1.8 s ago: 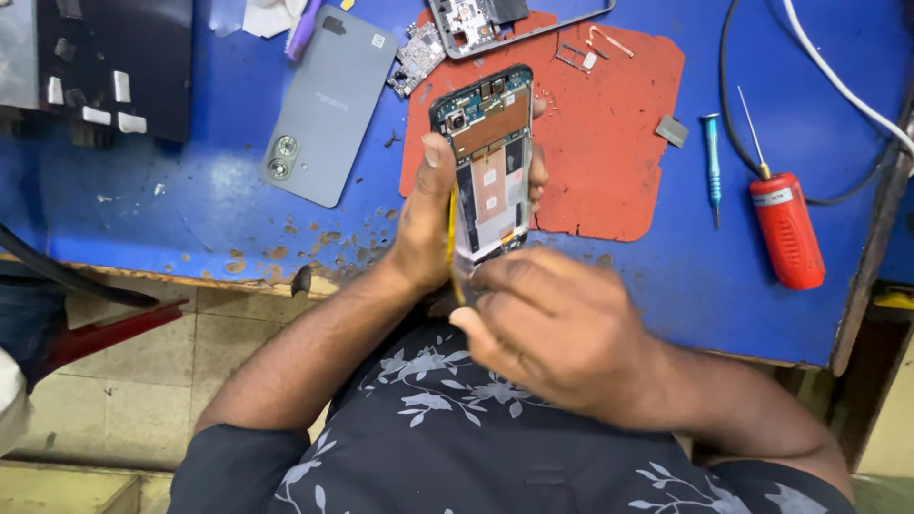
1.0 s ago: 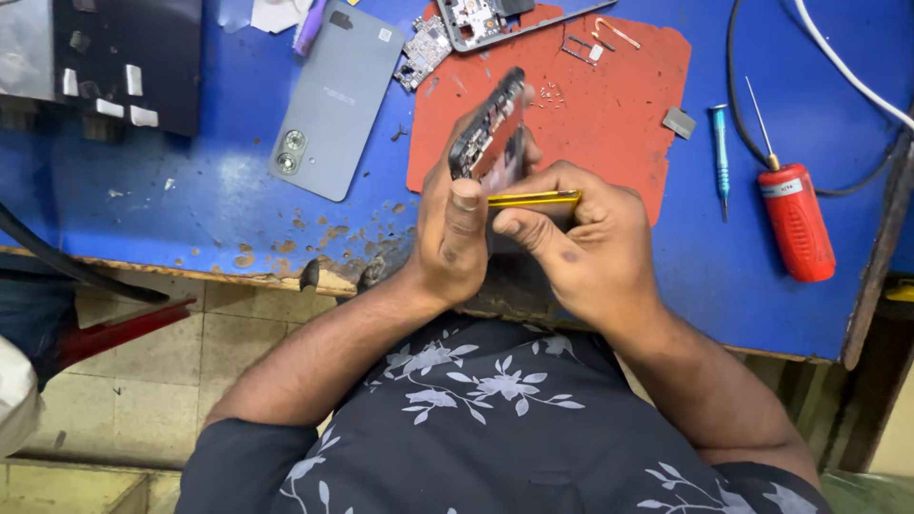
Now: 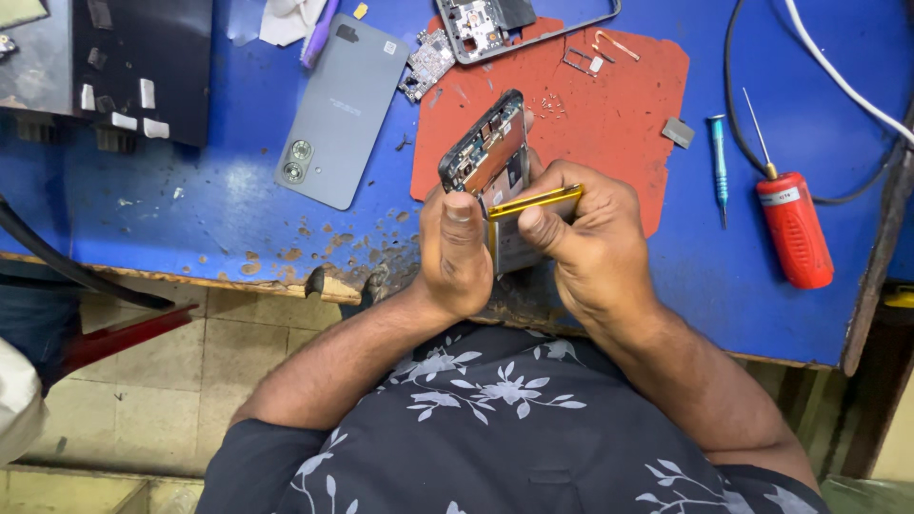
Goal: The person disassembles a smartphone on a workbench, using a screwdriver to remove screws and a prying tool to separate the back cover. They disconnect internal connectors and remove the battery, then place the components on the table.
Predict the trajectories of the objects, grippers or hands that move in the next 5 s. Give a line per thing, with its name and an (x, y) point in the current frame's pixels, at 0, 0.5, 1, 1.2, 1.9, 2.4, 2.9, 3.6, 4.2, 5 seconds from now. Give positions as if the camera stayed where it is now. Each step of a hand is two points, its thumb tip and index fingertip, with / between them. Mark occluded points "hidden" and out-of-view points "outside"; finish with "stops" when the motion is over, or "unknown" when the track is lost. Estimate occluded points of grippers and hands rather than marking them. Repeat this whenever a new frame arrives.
phone chassis with circuit board: (491, 160) (483, 160) (480, 159) (478, 158) (480, 158) (482, 164) (494, 167) (495, 168) (446, 180) (456, 192)
yellow-edged phone battery: (526, 226) (526, 228) (521, 230) (521, 230) (525, 229) (519, 231) (523, 228) (540, 225) (608, 218) (622, 243)
left hand: (456, 202)/(512, 132) (447, 200)/(514, 142) (442, 199)/(509, 134) (436, 199)/(508, 126) (431, 202)/(511, 124) (436, 202)/(517, 127) (450, 213)/(518, 130) (451, 207)/(525, 134) (361, 143)/(497, 111) (362, 137)/(502, 121)
right hand: (528, 213)/(525, 215) (534, 211)/(526, 214) (538, 202)/(531, 208) (542, 198)/(535, 204) (550, 198)/(543, 203) (539, 208)/(535, 207) (528, 225)/(533, 212) (552, 212)/(557, 207) (659, 175)/(651, 183) (688, 209)/(663, 209)

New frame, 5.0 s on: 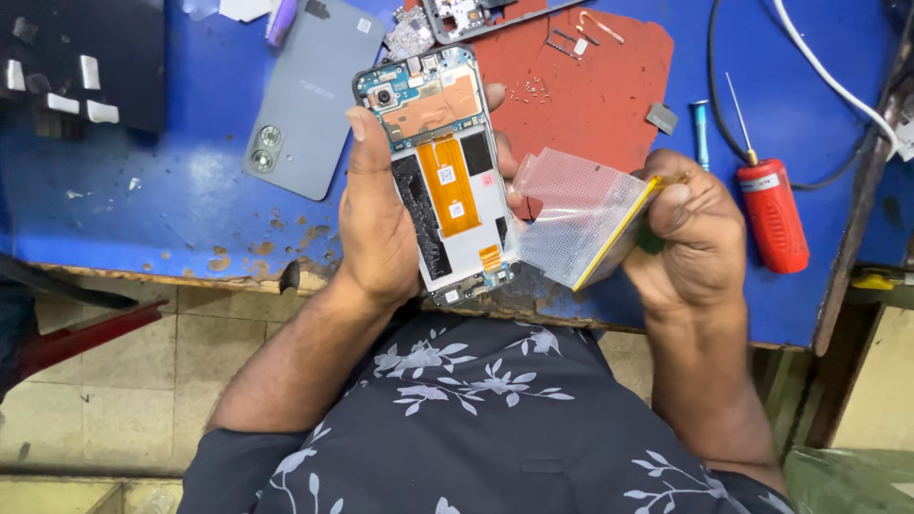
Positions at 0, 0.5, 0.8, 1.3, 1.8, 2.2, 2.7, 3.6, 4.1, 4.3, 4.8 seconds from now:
phone chassis with circuit board: (441, 178) (370, 147) (441, 156) (478, 155) (534, 199) (552, 178) (536, 205) (540, 209) (542, 209) (566, 164) (539, 205)
yellow-edged phone battery: (617, 231) (790, 156) (635, 166) (626, 219) stops
left hand: (339, 117)/(489, 102) (254, 98)/(418, 78) (337, 78)/(494, 80) (397, 87)/(535, 85) (487, 143)/(569, 151) (535, 177)/(569, 171) (508, 153)/(576, 173) (515, 159)/(582, 175) (527, 164)/(559, 194) (550, 176)/(564, 191) (511, 145)/(566, 188)
right hand: (677, 196)/(651, 196) (829, 158)/(833, 142) (651, 188)/(636, 195) (723, 214)/(707, 217) (571, 181)/(569, 169) (584, 185)/(578, 176) (581, 190)/(579, 178) (580, 198)/(591, 188) (572, 194)/(575, 179) (565, 193)/(577, 173) (565, 184)/(577, 167)

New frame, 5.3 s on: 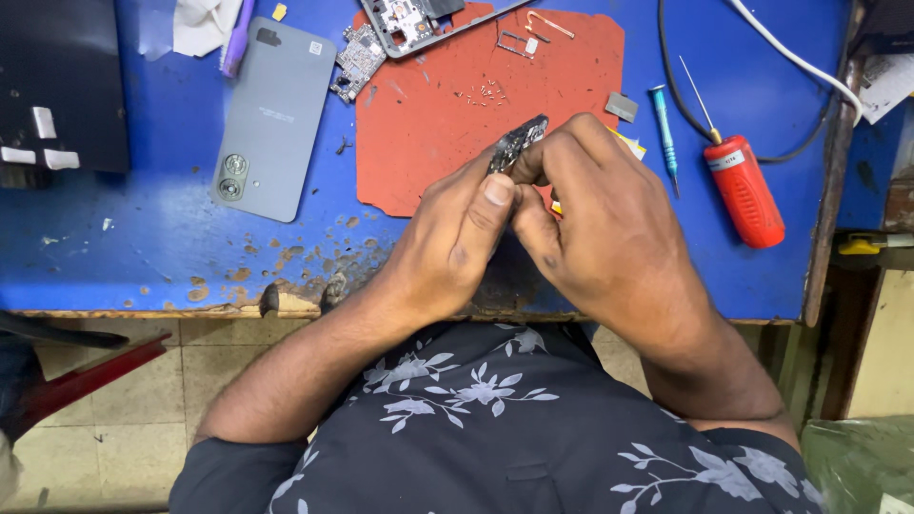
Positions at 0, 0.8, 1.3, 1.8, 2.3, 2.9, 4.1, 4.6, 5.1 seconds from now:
phone chassis with circuit board: (516, 154) (485, 204) (462, 173) (439, 166) (432, 160) (443, 166) (448, 172) (435, 167) (436, 167)
left hand: (495, 181)/(520, 180) (451, 145)/(522, 161) (387, 120)/(492, 133) (362, 97)/(473, 106) (346, 88)/(459, 81) (367, 94)/(477, 104) (378, 97)/(482, 115) (359, 96)/(459, 111) (355, 98)/(458, 114)
right hand: (516, 198)/(530, 179) (495, 185)/(503, 174) (472, 269)/(474, 260) (476, 296)/(472, 285) (499, 240)/(504, 235) (480, 276)/(479, 270) (480, 272)/(492, 263) (474, 264)/(485, 259) (478, 259)/(492, 231)

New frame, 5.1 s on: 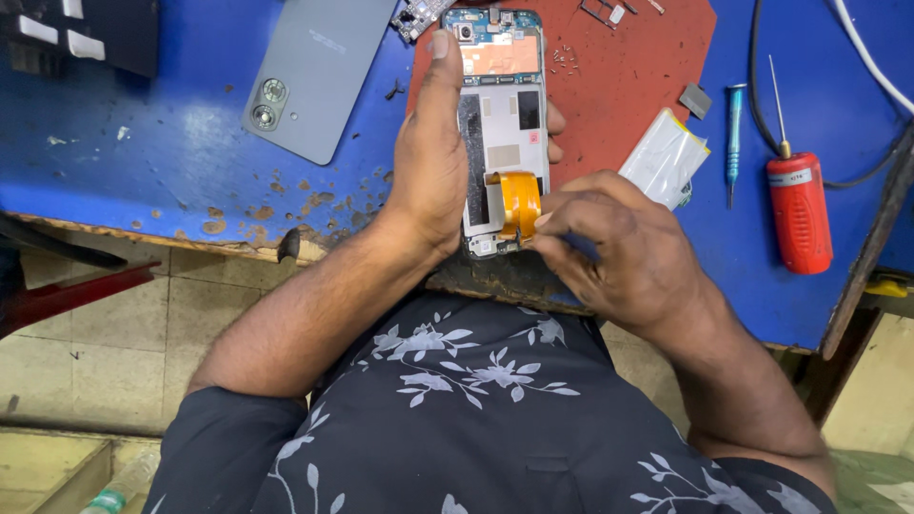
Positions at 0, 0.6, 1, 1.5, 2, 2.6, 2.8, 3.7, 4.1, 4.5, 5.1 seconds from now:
phone chassis with circuit board: (501, 133) (514, 139) (510, 104) (547, 37) (587, 49) outside (654, 8) (634, 8) (642, 5) (642, 8) (645, 16)
phone display panel with orange flex cable: hidden hidden hidden (525, 143) (562, 154) (613, 98) stops
small grey metal prying blade: (695, 100) (695, 100) (695, 100) (695, 100) (705, 101) (739, 91) (751, 96) (662, 12) (659, 17) (659, 21) (663, 25)
left hand: (432, 41)/(533, 78) (454, 47)/(553, 109) (453, 53)/(537, 53) outside/(602, 7) outside/(643, 11) outside outside outside/(659, 23) outside/(706, 11) outside/(703, 20) outside/(693, 43)
right hand: (529, 239)/(563, 211) (537, 208)/(576, 187) (557, 220)/(631, 172) (559, 200)/(560, 151) (690, 112)/(706, 89) (726, 85)/(754, 88) (718, 92)/(760, 93) (732, 34)/(786, 20) (728, 41)/(778, 22) (726, 45)/(777, 27) (733, 46)/(778, 28)

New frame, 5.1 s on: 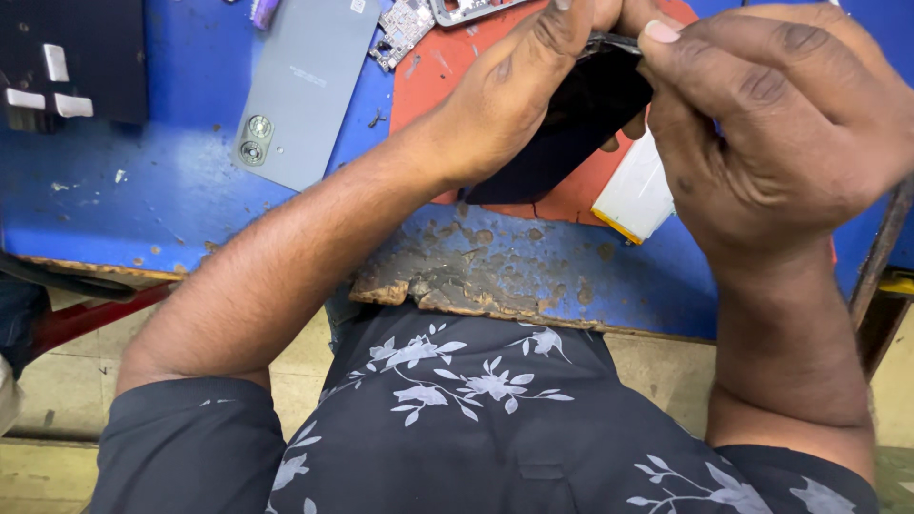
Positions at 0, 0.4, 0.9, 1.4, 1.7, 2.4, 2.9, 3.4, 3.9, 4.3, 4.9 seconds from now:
phone chassis with circuit board: (603, 40) (604, 40) (603, 39) (599, 37) (616, 52) (613, 35) (613, 29) (606, 73) (618, 90) (635, 108) (634, 103)
phone display panel with orange flex cable: (574, 124) (574, 122) (575, 122) (568, 126) (586, 124) (576, 121) (577, 126) (570, 168) (579, 177) (589, 182) (615, 154)
small grey metal prying blade: (627, 44) (633, 44) (629, 44) (615, 45) (648, 52) (646, 42) (654, 36) (637, 86) (644, 93) (662, 109) (670, 103)
left hand: (557, 6)/(660, 60) (563, 10)/(660, 60) outside/(655, 54) outside/(653, 58) (589, 5)/(659, 81) (565, 13)/(652, 55) (567, 19)/(643, 84) (573, 41)/(631, 153) (581, 65)/(637, 144) (607, 81)/(676, 124) (588, 102)/(657, 97)
right hand: (703, 59)/(745, 41) (702, 64)/(741, 41) (698, 70)/(735, 47) (691, 71)/(725, 49) (700, 67)/(732, 42) (698, 75)/(729, 48) (702, 76)/(731, 51) (680, 118)/(701, 92) (708, 123)/(729, 98) (711, 121)/(719, 93) (700, 109)/(683, 82)

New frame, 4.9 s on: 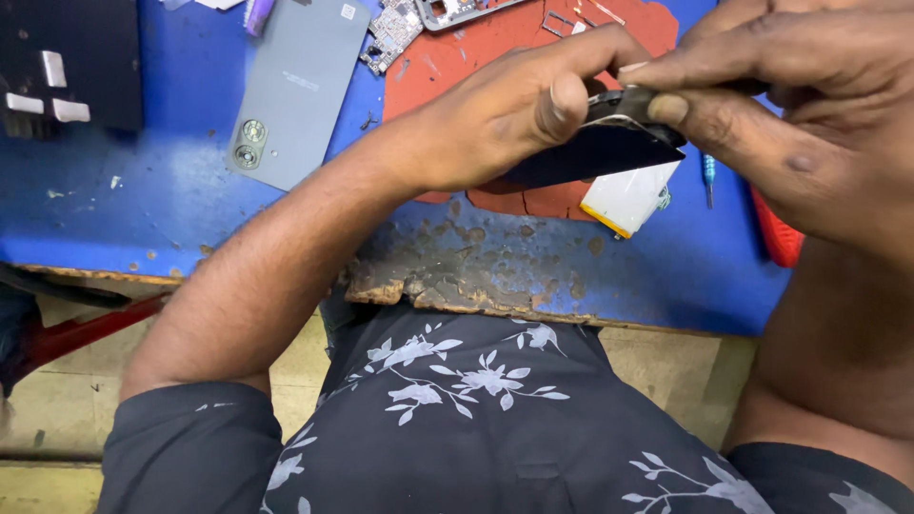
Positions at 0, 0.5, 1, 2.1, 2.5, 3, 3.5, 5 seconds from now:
phone chassis with circuit board: (606, 104) (551, 55) (406, 71) (174, 277) (517, 263) (498, 244) (282, 346) (396, 181)
phone display panel with orange flex cable: (593, 154) (580, 182) (550, 176) (558, 58) (587, 81) (625, 56) (348, 144) hidden
small grey metal prying blade: (637, 103) (664, 137) (659, 115) hidden hidden hidden (355, 79) hidden
left hand: (556, 105)/(632, 98) (513, 44)/(567, 35) (266, 68)/(378, 7) (12, 322)/(159, 225) (477, 195)/(577, 192) (474, 164)/(551, 176) (155, 301)/(346, 280) (265, 139)/(406, 92)
right hand: (673, 108)/(655, 83) (665, 129)/(681, 116) (662, 121)/(681, 117) (592, 138)/(611, 31) (588, 116)/(618, 17) (660, 82)/(618, 16) (405, 198)/(347, 96) (625, 178)/(625, 162)

